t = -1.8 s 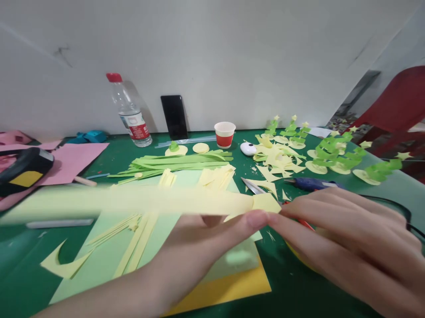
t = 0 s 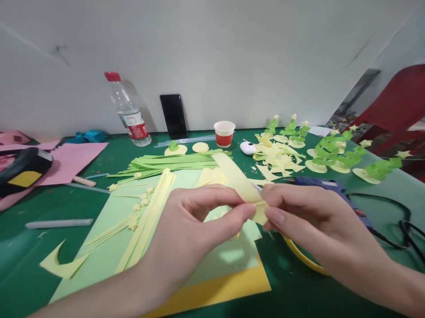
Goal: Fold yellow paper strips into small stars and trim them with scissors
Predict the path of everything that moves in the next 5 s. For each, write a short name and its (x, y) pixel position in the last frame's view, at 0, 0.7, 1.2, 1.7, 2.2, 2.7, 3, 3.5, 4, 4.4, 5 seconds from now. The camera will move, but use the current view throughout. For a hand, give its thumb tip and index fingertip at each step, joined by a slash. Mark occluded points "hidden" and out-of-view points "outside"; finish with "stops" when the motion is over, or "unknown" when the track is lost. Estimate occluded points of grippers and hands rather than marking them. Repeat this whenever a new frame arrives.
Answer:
yellow paper strip with pentagon fold: (246, 188) (239, 177) (308, 203) (253, 188) (255, 182) (255, 184) (259, 168) (264, 184) (266, 185) (268, 188) (267, 194)
left hand: (252, 206)/(259, 225) (247, 214)/(264, 222) (245, 207)/(261, 228) (252, 212)/(257, 230) (250, 212)/(257, 228) (252, 213)/(254, 221) (254, 202)/(256, 195) (252, 204)/(268, 217) (251, 205)/(264, 207) (260, 214)/(254, 252) (245, 216)/(240, 261)
right hand: (264, 210)/(280, 239) (270, 229)/(309, 255) (259, 213)/(292, 254) (259, 204)/(278, 235) (258, 215)/(298, 241) (249, 214)/(297, 238) (249, 211)/(274, 247) (247, 206)/(271, 244) (246, 213)/(266, 216) (245, 223)/(275, 223) (245, 240)/(271, 237)

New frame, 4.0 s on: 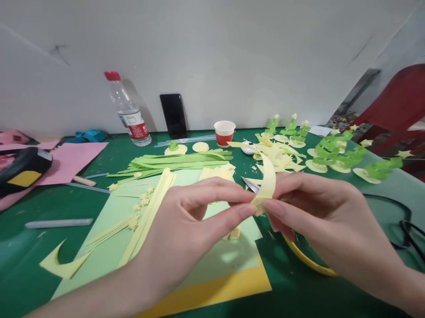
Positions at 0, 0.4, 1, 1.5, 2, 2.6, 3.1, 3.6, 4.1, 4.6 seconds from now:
yellow paper strip with pentagon fold: (267, 185) (269, 188) (268, 194) (296, 186) (282, 135) (234, 171) (226, 182) (221, 181) (221, 178) (237, 168)
left hand: (252, 205)/(265, 207) (260, 214)/(255, 253) (245, 216)/(241, 262) (242, 203)/(234, 245) (230, 189)/(226, 211) (246, 200)/(247, 215) (251, 196)/(252, 205) (249, 197)/(250, 204) (251, 205)/(242, 214) (250, 198)/(257, 216)
right hand: (247, 213)/(266, 217) (246, 223)/(275, 223) (246, 241)/(271, 238) (267, 206)/(247, 231) (255, 198)/(250, 217) (249, 210)/(257, 224) (262, 203)/(258, 208) (259, 200)/(251, 207) (248, 212)/(258, 243) (244, 213)/(267, 233)

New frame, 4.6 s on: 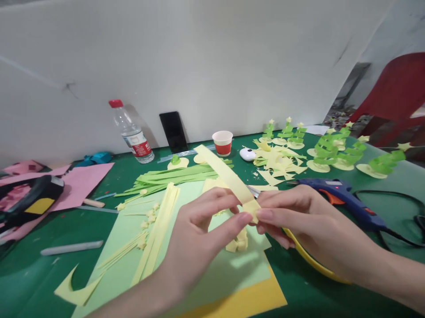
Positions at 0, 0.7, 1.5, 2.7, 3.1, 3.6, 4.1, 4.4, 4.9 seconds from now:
yellow paper strip with pentagon fold: (234, 183) (291, 210) (290, 190) (323, 232) (264, 181) (230, 208) (227, 210) (231, 213) (227, 215)
left hand: (249, 211)/(257, 228) (242, 210)/(265, 222) (255, 216)/(260, 223) (242, 222)/(266, 231) (252, 221)/(250, 229) (251, 221)/(263, 238) (249, 214)/(248, 230) (257, 221)/(259, 227) (250, 223)/(256, 225)
right hand: (244, 227)/(267, 245) (246, 222)/(253, 234) (245, 225)/(253, 244) (251, 218)/(260, 236) (244, 220)/(276, 248) (255, 226)/(288, 249) (256, 225)/(258, 227) (265, 237)/(266, 239) (260, 239)/(258, 230)

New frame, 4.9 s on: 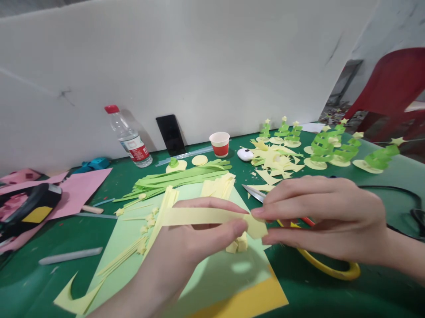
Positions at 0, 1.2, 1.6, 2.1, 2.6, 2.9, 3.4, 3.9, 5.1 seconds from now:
yellow paper strip with pentagon fold: (222, 216) (223, 199) (283, 256) (270, 210) (257, 199) (260, 198) (253, 201) (256, 207) (237, 223)
left hand: (246, 223)/(251, 225) (244, 218)/(258, 230) (240, 220)/(270, 227) (241, 218)/(260, 237) (253, 224)/(265, 253) (249, 222)/(258, 249) (250, 224)/(257, 263) (242, 219)/(254, 267) (246, 228)/(258, 243)
right hand: (255, 239)/(253, 230) (246, 226)/(269, 263) (248, 234)/(285, 270) (245, 221)/(274, 252) (248, 217)/(277, 247) (248, 224)/(264, 228) (241, 234)/(253, 230) (250, 214)/(241, 226) (257, 225)/(262, 240)

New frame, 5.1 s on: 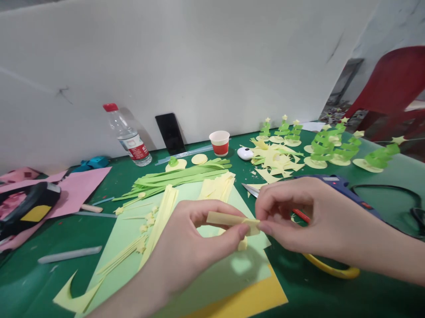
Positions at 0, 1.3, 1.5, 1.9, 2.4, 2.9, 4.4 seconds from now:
yellow paper strip with pentagon fold: (237, 222) (234, 216) (237, 212) (262, 221) (270, 247) (253, 209) (265, 221)
left hand: (247, 227)/(258, 242) (252, 224)/(248, 239) (252, 221)/(255, 229) (240, 222)/(267, 220) (229, 232)/(254, 236) (247, 219)/(262, 226) (246, 212)/(267, 245)
right hand: (258, 224)/(262, 239) (246, 218)/(262, 242) (243, 221)/(263, 245) (248, 225)/(271, 241) (249, 231)/(280, 257) (251, 213)/(264, 239) (257, 232)/(298, 252)

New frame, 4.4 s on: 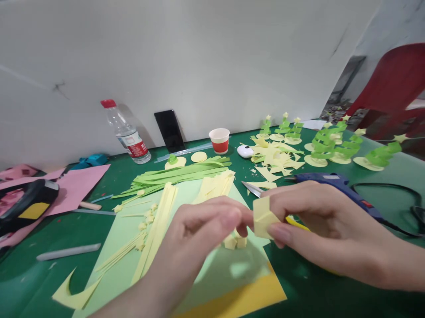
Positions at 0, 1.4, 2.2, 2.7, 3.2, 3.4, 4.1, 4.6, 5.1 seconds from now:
yellow paper strip with pentagon fold: (265, 219) (255, 235) (254, 219) (257, 222) (259, 225) (257, 227) (254, 225) (254, 226) (254, 217)
left hand: (246, 210)/(267, 244) (247, 225)/(236, 274) (251, 227)/(254, 231) (253, 232)/(272, 234) (257, 233)/(268, 240) (262, 238)/(265, 246) (240, 206)/(230, 246) (246, 219)/(236, 253) (252, 232)/(253, 220)
right hand: (256, 230)/(299, 250) (245, 254)/(263, 250) (251, 219)/(243, 222) (257, 220)/(240, 226) (256, 233)/(238, 227) (253, 232)/(237, 226) (250, 228)/(239, 225) (252, 233)/(240, 228) (252, 222)/(241, 213)

